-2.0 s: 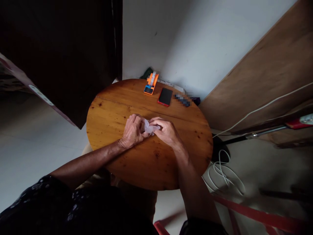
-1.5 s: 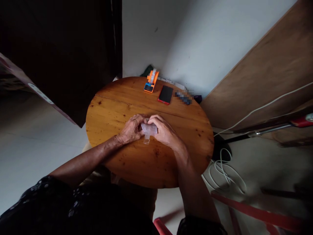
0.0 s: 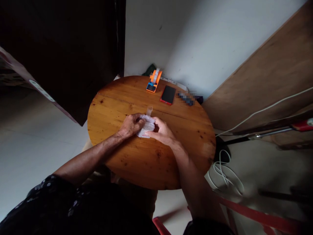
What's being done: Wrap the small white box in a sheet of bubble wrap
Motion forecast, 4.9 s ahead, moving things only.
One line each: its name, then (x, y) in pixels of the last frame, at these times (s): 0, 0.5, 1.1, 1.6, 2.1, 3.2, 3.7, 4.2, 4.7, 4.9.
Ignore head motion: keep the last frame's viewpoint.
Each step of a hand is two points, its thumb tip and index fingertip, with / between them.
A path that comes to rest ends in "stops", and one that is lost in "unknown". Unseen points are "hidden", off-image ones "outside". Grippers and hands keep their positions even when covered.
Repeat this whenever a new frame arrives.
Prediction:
left hand: (145, 120)/(146, 121) (147, 122)/(150, 120) (151, 123)/(150, 121) (152, 125)/(151, 123) (153, 124)/(151, 124) (148, 122)/(149, 123) (147, 121)/(149, 123) (150, 122)/(150, 123) (146, 117)/(146, 116) (143, 115)/(142, 113)
right hand: (145, 133)/(147, 122) (148, 126)/(147, 122) (150, 121)/(149, 120) (156, 117)/(153, 120) (155, 119)/(153, 119) (154, 122)/(152, 124) (153, 127)/(147, 128) (153, 127)/(147, 128) (157, 121)/(153, 122) (158, 121)/(154, 121)

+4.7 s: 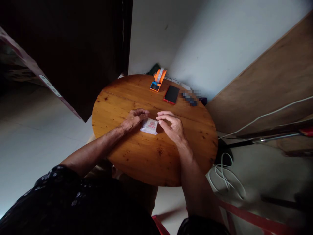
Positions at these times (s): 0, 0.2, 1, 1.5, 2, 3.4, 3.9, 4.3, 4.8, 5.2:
pinkish bubble wrap sheet: (150, 126) (150, 126) (149, 126) (149, 126) (148, 126) (155, 125) (154, 126) (155, 123) (159, 123) (159, 118)
small white box with red logo: (150, 126) (150, 126) (150, 126) (149, 126) (149, 126) (154, 129) (154, 129) (155, 128) (156, 128) (155, 125)
left hand: (149, 115)/(149, 114) (146, 113)/(145, 111) (149, 118)/(149, 114) (151, 120)/(150, 114) (145, 115)/(145, 110) (155, 132)/(156, 114) (155, 132)/(155, 113) (155, 132)/(155, 109) (154, 134)/(158, 121) (152, 132)/(155, 120)
right hand: (160, 120)/(156, 120) (161, 119)/(157, 119) (152, 131)/(151, 115) (152, 131)/(150, 116) (154, 126)/(151, 125) (166, 113)/(165, 114) (156, 119)/(159, 112) (160, 115)/(161, 112) (167, 113)/(169, 108) (163, 115)/(167, 109)

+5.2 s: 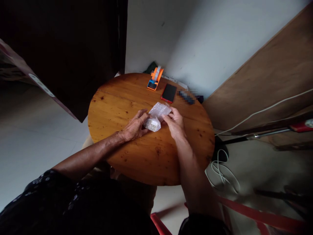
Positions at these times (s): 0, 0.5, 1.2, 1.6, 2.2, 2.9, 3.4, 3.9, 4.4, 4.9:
pinkish bubble wrap sheet: (157, 117) (158, 119) (152, 123) (153, 122) (154, 121) (151, 117) (151, 118) (150, 115) (152, 117) (147, 120)
left hand: (150, 131)/(153, 119) (153, 129)/(152, 116) (147, 125)/(152, 119) (148, 126)/(150, 113) (152, 126)/(149, 119) (139, 111)/(136, 111) (142, 114)/(143, 112) (139, 108)/(139, 103) (141, 114)/(141, 108) (142, 137)/(144, 137)
right hand: (161, 114)/(165, 108) (172, 110)/(174, 110) (152, 120)/(157, 119) (161, 118)/(161, 120) (162, 117)/(161, 118) (167, 117)/(165, 116) (159, 118)/(156, 114) (161, 116)/(161, 111) (161, 116)/(162, 110) (162, 118)/(163, 111)

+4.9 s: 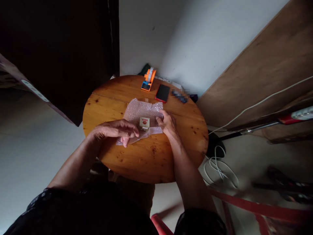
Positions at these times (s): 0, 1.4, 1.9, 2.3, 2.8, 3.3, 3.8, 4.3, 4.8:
small white box with red logo: (144, 123) hidden (175, 116) (175, 116) (173, 116) (148, 117) (144, 120) stops
left hand: (136, 136)/(138, 136) (145, 144)/(147, 121) (145, 144)/(147, 121) (145, 144)/(146, 122) (141, 138)/(144, 116) (141, 135)/(141, 111) (133, 127)/(137, 111) (133, 124)/(137, 110) (131, 140)/(132, 139)

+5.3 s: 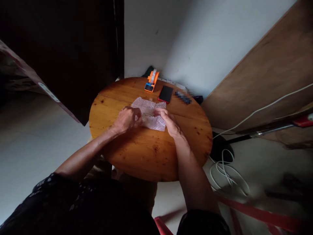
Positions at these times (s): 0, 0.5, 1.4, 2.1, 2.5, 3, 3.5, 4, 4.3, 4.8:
pinkish bubble wrap sheet: (149, 114) (149, 114) (150, 116) (144, 114) (143, 113) (145, 112) (144, 112) (148, 113) (147, 113) (151, 116)
left hand: (139, 119)/(139, 119) (145, 115)/(144, 111) (150, 118)/(143, 117) (133, 114)/(136, 113) (132, 114)/(128, 112) (131, 116)/(129, 114) (135, 115)/(136, 115) (142, 120)/(148, 121) (139, 120)/(148, 120) (147, 123)/(149, 121)
right hand: (161, 112)/(154, 109) (154, 118)/(154, 113) (158, 117)/(157, 115) (144, 125)/(143, 119) (145, 124)/(140, 117) (145, 124)/(141, 121) (145, 124)/(141, 121) (149, 123)/(147, 115) (153, 121)/(147, 115) (158, 119)/(160, 111)

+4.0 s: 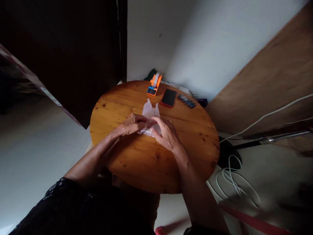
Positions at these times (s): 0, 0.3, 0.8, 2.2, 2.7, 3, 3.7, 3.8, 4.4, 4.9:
left hand: (143, 126)/(150, 126) (141, 126)/(150, 125) (149, 128)/(151, 127) (151, 130)/(154, 124) (150, 126)/(149, 124) (148, 127)/(148, 127) stops
right hand: (151, 128)/(149, 120) (155, 127)/(149, 120) (160, 124)/(162, 116) (153, 120)/(154, 115) (149, 130)/(148, 114) (155, 126)/(154, 112) (160, 119)/(162, 115) (159, 119)/(162, 116) (150, 114)/(156, 116) (152, 115)/(153, 113)

